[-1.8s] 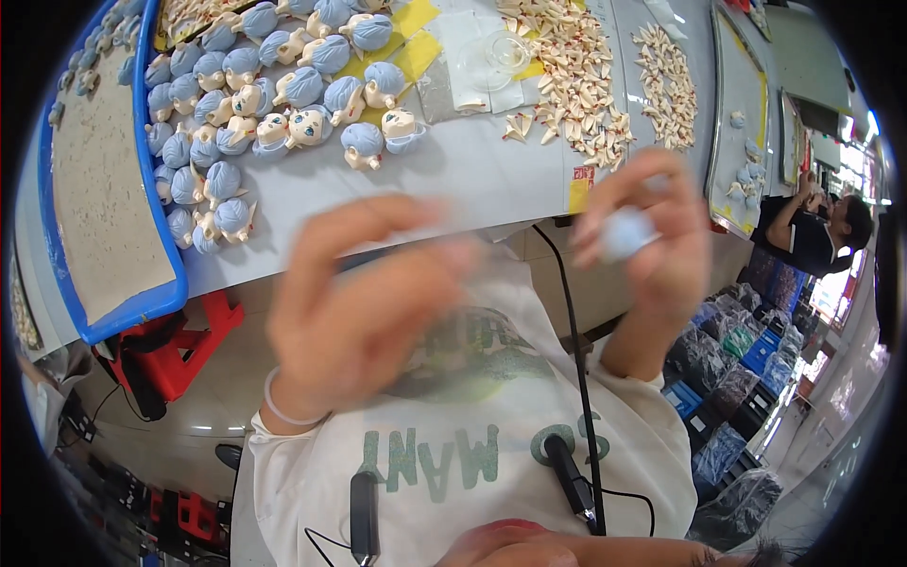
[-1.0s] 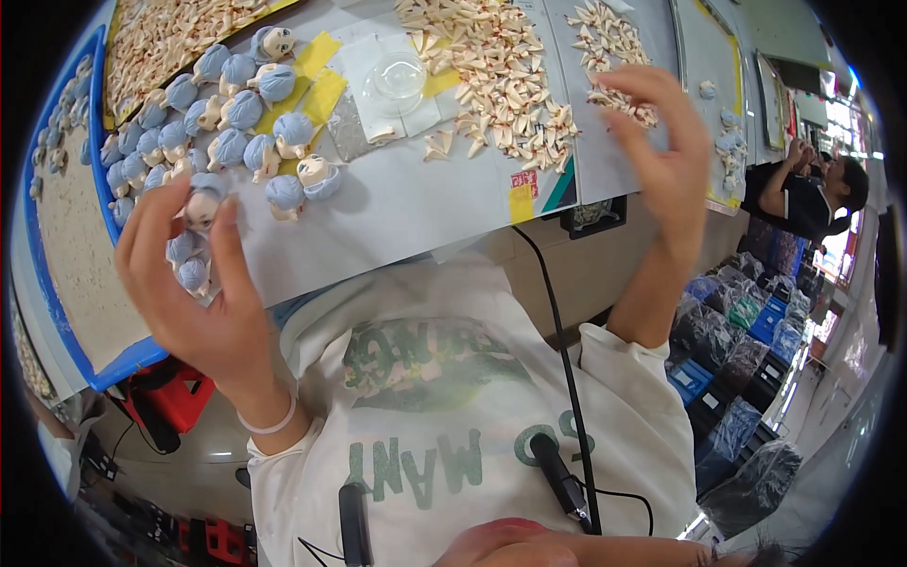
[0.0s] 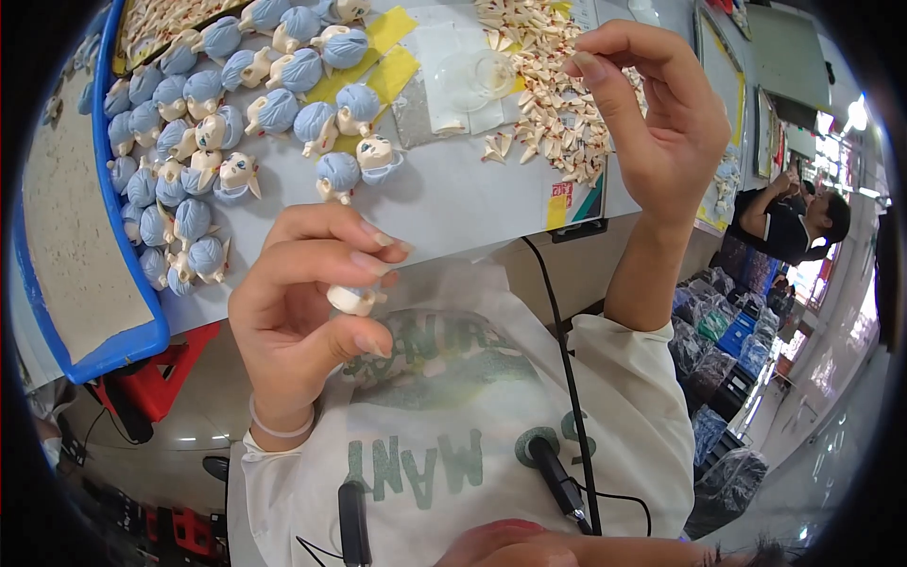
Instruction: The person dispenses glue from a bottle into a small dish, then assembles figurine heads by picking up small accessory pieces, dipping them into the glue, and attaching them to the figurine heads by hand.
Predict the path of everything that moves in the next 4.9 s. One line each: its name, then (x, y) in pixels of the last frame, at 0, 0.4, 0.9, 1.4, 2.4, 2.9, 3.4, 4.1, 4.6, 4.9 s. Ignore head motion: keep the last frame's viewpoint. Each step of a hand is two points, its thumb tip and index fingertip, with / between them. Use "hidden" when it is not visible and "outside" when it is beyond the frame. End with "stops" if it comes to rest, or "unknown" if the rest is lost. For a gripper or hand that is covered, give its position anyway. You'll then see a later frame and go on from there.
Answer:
blue-haired figurine head: (356, 291) (341, 282) (367, 288) (408, 331) hidden hidden hidden hidden hidden hidden
blue-haired figurine head: (237, 176) (237, 176) (237, 176) (237, 176) (247, 171) (257, 237) (331, 283) (317, 295) stops
small cream ear piece: (572, 60) (502, 64) (468, 261) hidden hidden hidden hidden hidden hidden hidden
small cream ear piece: hidden hidden hidden hidden hidden hidden hidden (612, 90) (607, 94) (612, 114)
left hand: (394, 369)/(362, 265) (362, 355)/(351, 256) (383, 361)/(362, 244) (433, 365)/(387, 298) (248, 197)/(233, 154) (263, 254)/(213, 201) (341, 327)/(298, 244) (328, 327)/(297, 266) unknown
right hand: (592, 64)/(593, 41) (516, 56)/(532, 39) (489, 250)/(497, 215) (425, 333)/(458, 314) (716, 166)/(723, 150) (633, 106)/(634, 85) (591, 95)/(594, 90) (623, 101)/(623, 89) (616, 110)/(620, 90) (616, 125)/(625, 99)

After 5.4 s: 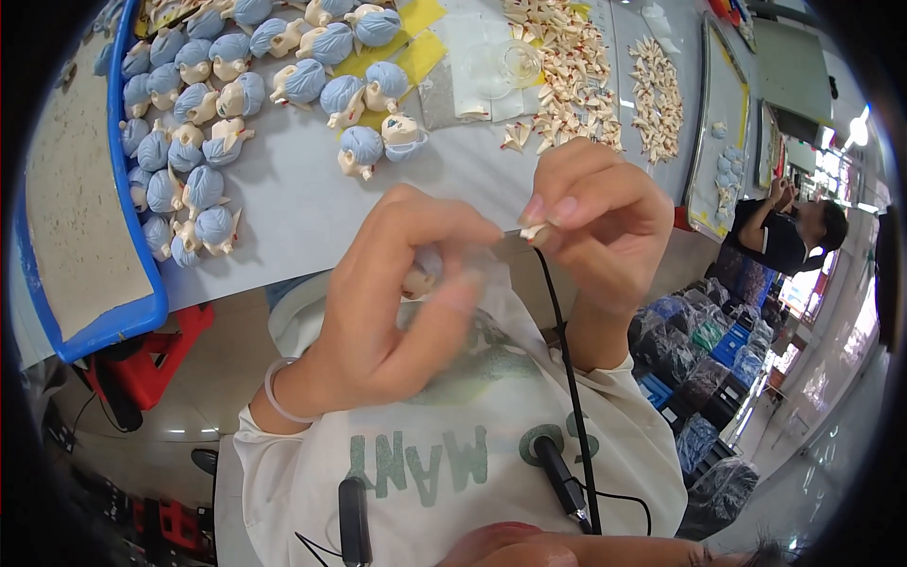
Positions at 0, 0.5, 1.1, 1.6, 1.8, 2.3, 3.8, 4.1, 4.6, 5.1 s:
blue-haired figurine head: (419, 276) (383, 308) (344, 342) (388, 288) (365, 252) (381, 239) (416, 285) (310, 192) (307, 180) (303, 165)
blue-haired figurine head: (360, 150) (360, 150) (360, 150) (360, 150) (360, 150) (360, 150) (360, 150) (360, 150) (354, 188) (450, 282)
small cream ear piece: (533, 231) (496, 262) (447, 292) (578, 62) (527, 60) (537, 198) (505, 292) (544, 247) (572, 226) (576, 250)
left hand: (470, 281)/(488, 230) (444, 293)/(475, 272) (428, 305)/(449, 310) (441, 307)/(424, 269) (419, 319)/(391, 246) (393, 324)/(380, 210) (422, 323)/(404, 224) (329, 205)/(318, 164) (363, 202)/(361, 151) (463, 333)/(428, 234)
right hand: (539, 233)/(558, 226) (503, 267)/(527, 240) (478, 282)/(445, 263) (590, 56)/(596, 42) (545, 58)/(548, 42) (529, 184)/(544, 155) (479, 318)/(508, 267) (538, 251)/(560, 226) (592, 234)/(584, 206) (617, 250)/(586, 226)

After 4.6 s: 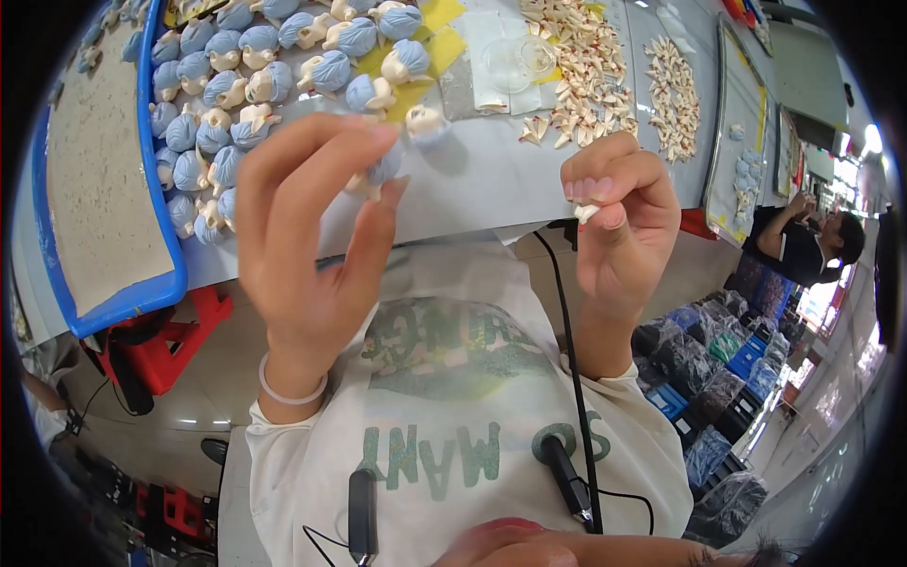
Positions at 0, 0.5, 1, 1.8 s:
blue-haired figurine head: (374, 170) (466, 258) (464, 264) (405, 178)
small cream ear piece: (585, 213) (589, 234) (578, 234) (580, 218)
left hand: (383, 187)/(381, 134) (475, 310)/(444, 215) (477, 324)/(439, 221) (267, 179)/(246, 139)
right hand: (605, 219)/(598, 194) (628, 231)/(600, 213) (610, 221)/(578, 212) (603, 215)/(589, 199)

